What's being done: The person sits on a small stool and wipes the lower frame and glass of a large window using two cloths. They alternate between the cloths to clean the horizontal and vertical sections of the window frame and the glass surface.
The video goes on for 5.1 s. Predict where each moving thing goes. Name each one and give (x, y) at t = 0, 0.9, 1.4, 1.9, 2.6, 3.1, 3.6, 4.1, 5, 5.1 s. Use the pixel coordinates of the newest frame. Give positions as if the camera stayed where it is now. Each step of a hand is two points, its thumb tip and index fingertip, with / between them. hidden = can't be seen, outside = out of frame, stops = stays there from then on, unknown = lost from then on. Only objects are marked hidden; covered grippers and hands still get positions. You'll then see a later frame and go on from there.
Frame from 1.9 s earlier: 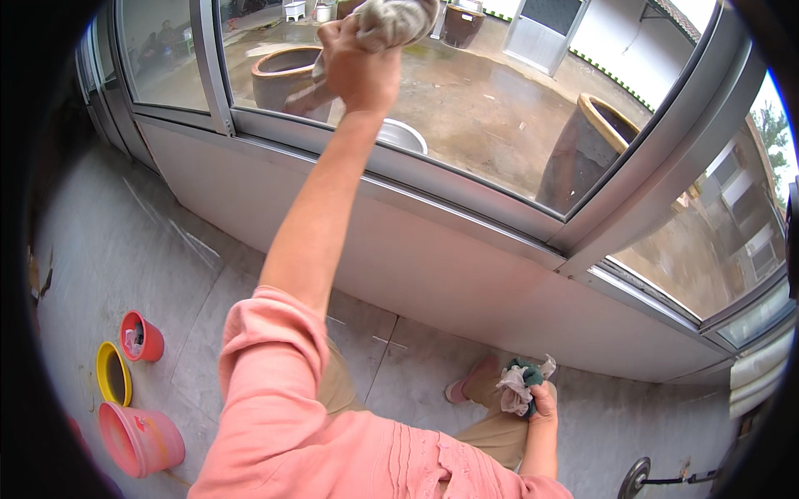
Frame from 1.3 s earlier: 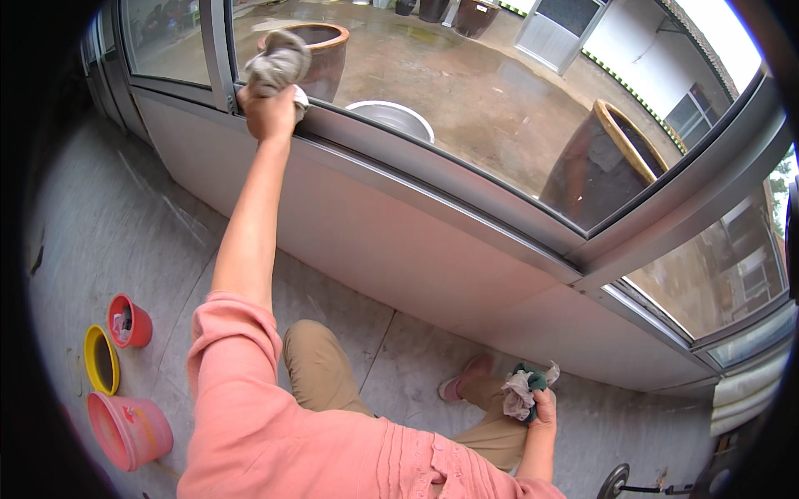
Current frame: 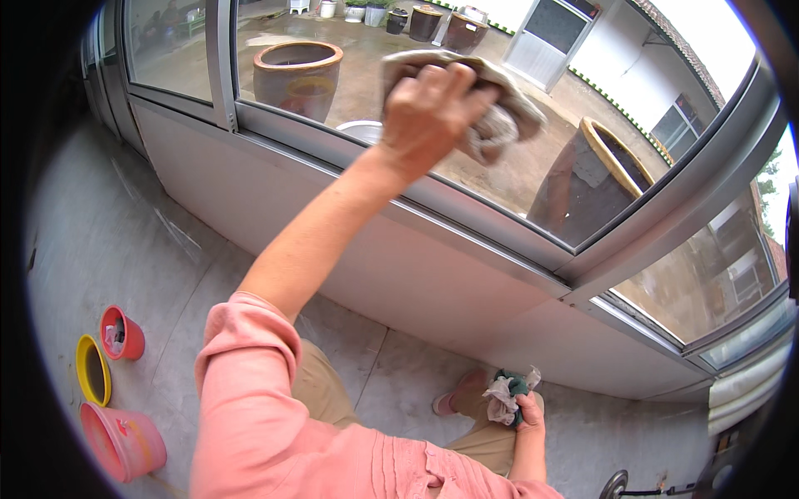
beige-grey cleaning cloth: (474, 102) (361, 151) (326, 268) (307, 248) (299, 250) (312, 261) (330, 271) (338, 294) (347, 299) (343, 300)
green and grey cloth bundle: (509, 395) (513, 400) (338, 245) (218, 127) (262, 144) (400, 200) (521, 271) (550, 296) (549, 307) (590, 281)
aluminium-framed sliding window pane: (481, 81) (481, 81) (481, 81) (420, 51) (465, 58) (567, 100) (689, 191) (684, 246) (545, 151) (545, 151)
left hand: (463, 104)/(481, 83) (367, 162)/(370, 148) (332, 271)/(329, 256) (315, 263)/(310, 247) (309, 265)/(301, 243) (317, 273)/(314, 251) (335, 282)/(335, 265) (340, 305)/(343, 290) stops
right hand: (515, 396)/(510, 379) (517, 397)/(511, 378) (341, 264)/(334, 228) (226, 124)/(220, 106) (265, 143)/(259, 124) (399, 199)/(391, 177) (533, 274)/(528, 256) (562, 296)/(564, 284) (564, 305)/(564, 293) (604, 284)/(611, 272)

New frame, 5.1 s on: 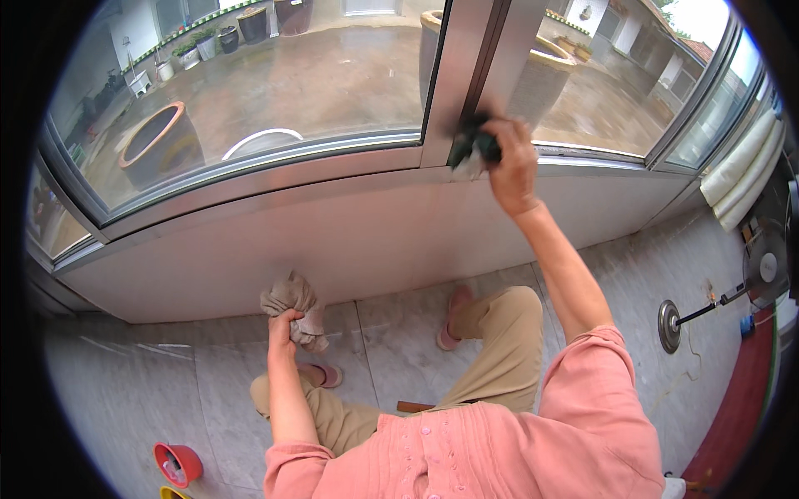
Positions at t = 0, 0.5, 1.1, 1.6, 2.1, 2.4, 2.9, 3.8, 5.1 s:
beige-grey cleaning cloth: (293, 304) (280, 322) (262, 343) (312, 293) (438, 128) (459, 65) (444, 165) (460, 54) (543, 194)
green and grey cloth bundle: (476, 146) (466, 176) (486, 183) (504, 257) (531, 292) (542, 299) (554, 302) (553, 307) (543, 310)
left hand: (298, 312)/(294, 299) (269, 339)/(273, 312) (247, 358)/(250, 326) (313, 303)/(303, 273) (429, 136)/(433, 120) (440, 76)/(442, 51) (448, 160)/(460, 155) (435, 66)/(458, 44) (540, 189)/(545, 186)
right hand: (494, 140)/(490, 124) (485, 160)/(483, 140) (489, 178)/(487, 165) (507, 245)/(494, 236) (538, 280)/(524, 271) (554, 286)/(538, 277) (566, 292)/(552, 281) (563, 297)/(552, 285) (546, 305)/(539, 289)

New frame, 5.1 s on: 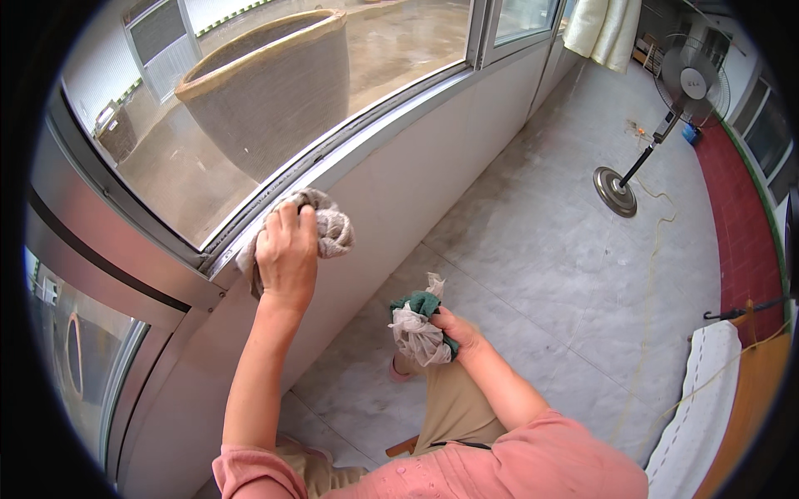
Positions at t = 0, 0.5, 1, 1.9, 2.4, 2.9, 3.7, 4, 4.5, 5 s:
beige-grey cleaning cloth: (312, 227) (326, 189) (240, 334) (177, 398) (212, 343) (165, 449) (191, 436) (217, 417) (222, 422) (177, 438)
green and grey cloth bundle: (421, 327) (428, 352) (375, 367) (399, 346) (379, 343) (375, 322) (305, 375) (365, 467) outside (339, 481)
small wooden stool: (402, 447) (402, 447) (402, 447) (402, 447) (402, 447) (402, 447) (402, 447) (402, 447) (376, 476) outside
left hand: (305, 223)/(306, 217) (310, 198)/(311, 183) (241, 339)/(242, 334) (179, 406)/(163, 400) (219, 357)/(200, 353) (164, 438)/(161, 439) (205, 442)/(190, 437) (227, 432)/(209, 418) (225, 432)/(215, 414) (185, 447)/(178, 439)
right hand: (421, 320)/(404, 307) (434, 343)/(416, 325) (378, 365)/(361, 347) (396, 335)/(383, 320) (378, 328)/(361, 325) (373, 310)/(357, 312) (301, 375)/(292, 365) (355, 461)/(361, 461) (355, 496)/(363, 492) (331, 482)/(329, 472)

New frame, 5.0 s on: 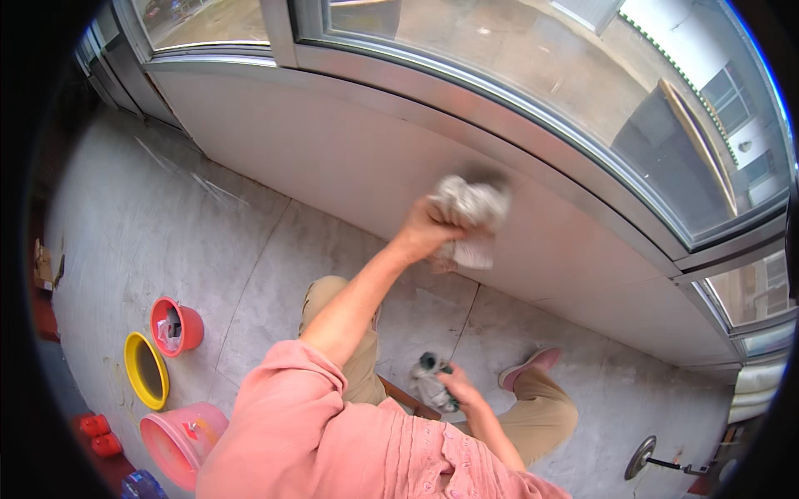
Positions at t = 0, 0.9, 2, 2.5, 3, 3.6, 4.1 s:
beige-grey cleaning cloth: (469, 215) (323, 78) (671, 256) (678, 267) (579, 227) (615, 263) (465, 187)
green and grey cloth bundle: (433, 382) (564, 397) (557, 406) (554, 395) stops
left hand: (463, 228)/(462, 213) (348, 89)/(324, 86) (660, 266)/(680, 239) (659, 268)/(686, 239) (568, 216)/(598, 215) (609, 259)/(623, 262) (462, 185)/(484, 184)
right hand: (433, 377)/(431, 365) (580, 397)/(574, 379) (580, 407)/(565, 380) (569, 394)/(564, 373) (563, 394)/(562, 378) (561, 395)/(561, 380) (567, 395)/(567, 379)

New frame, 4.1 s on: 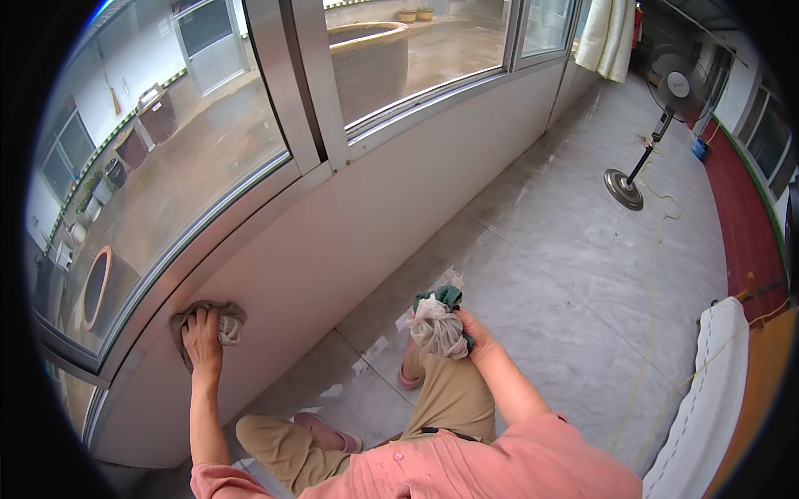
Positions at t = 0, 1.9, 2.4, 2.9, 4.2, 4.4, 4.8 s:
beige-grey cleaning cloth: (215, 327) (400, 291) (420, 289) (401, 295) (306, 209) (253, 262) (351, 195)
green and grey cloth bundle: (438, 323) (410, 335) (429, 334) (417, 349) (353, 359) (357, 370) (352, 371)
right hand: (441, 308)/(425, 301) (407, 329)/(386, 317) (415, 327)/(397, 320) (413, 344)/(391, 320) (364, 355)/(342, 339) (371, 362)/(350, 349) (367, 359)/(347, 350)

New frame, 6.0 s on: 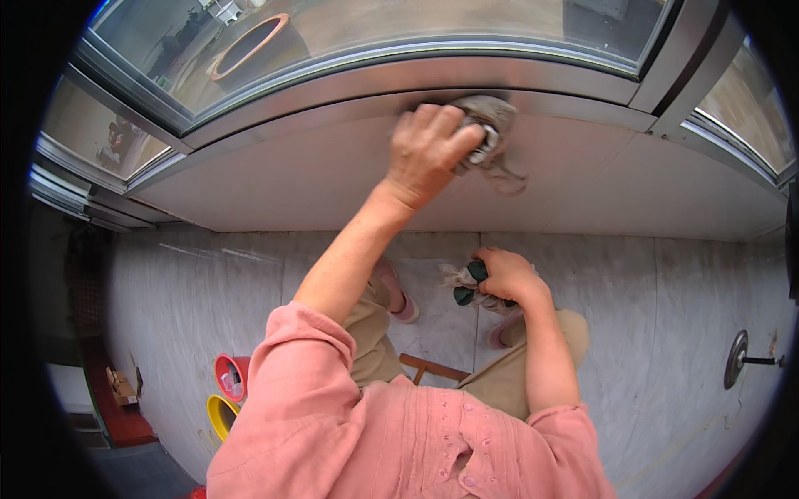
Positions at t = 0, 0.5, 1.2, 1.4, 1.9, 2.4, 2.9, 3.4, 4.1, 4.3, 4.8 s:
beige-grey cleaning cloth: (481, 135) (266, 157) (217, 174) (265, 126) (189, 160) (205, 161) (289, 116) (309, 148) (262, 211) (251, 219) (257, 215)
green and grey cloth bundle: (473, 284) (467, 287) (463, 287) (461, 286) (467, 290) (462, 289) (460, 288) (421, 247) (179, 147) (186, 156) (152, 129)
left hand: (461, 143)/(470, 136) (268, 152)/(247, 157) (208, 160)/(201, 166) (270, 125)/(247, 119) (187, 150)/(183, 151) (204, 155)/(198, 152) (312, 131)/(290, 126) (317, 165)/(304, 154) (257, 208)/(254, 204) (247, 215)/(244, 211) (251, 214)/(249, 209)
right hand: (487, 287)/(479, 259) (478, 289)/(470, 263) (471, 288)/(462, 263) (470, 287)/(461, 262) (476, 291)/(468, 268) (471, 289)/(463, 266) (468, 289)/(461, 266) (419, 239)/(407, 208) (184, 139)/(172, 143) (183, 140)/(174, 144) (150, 117)/(143, 123)

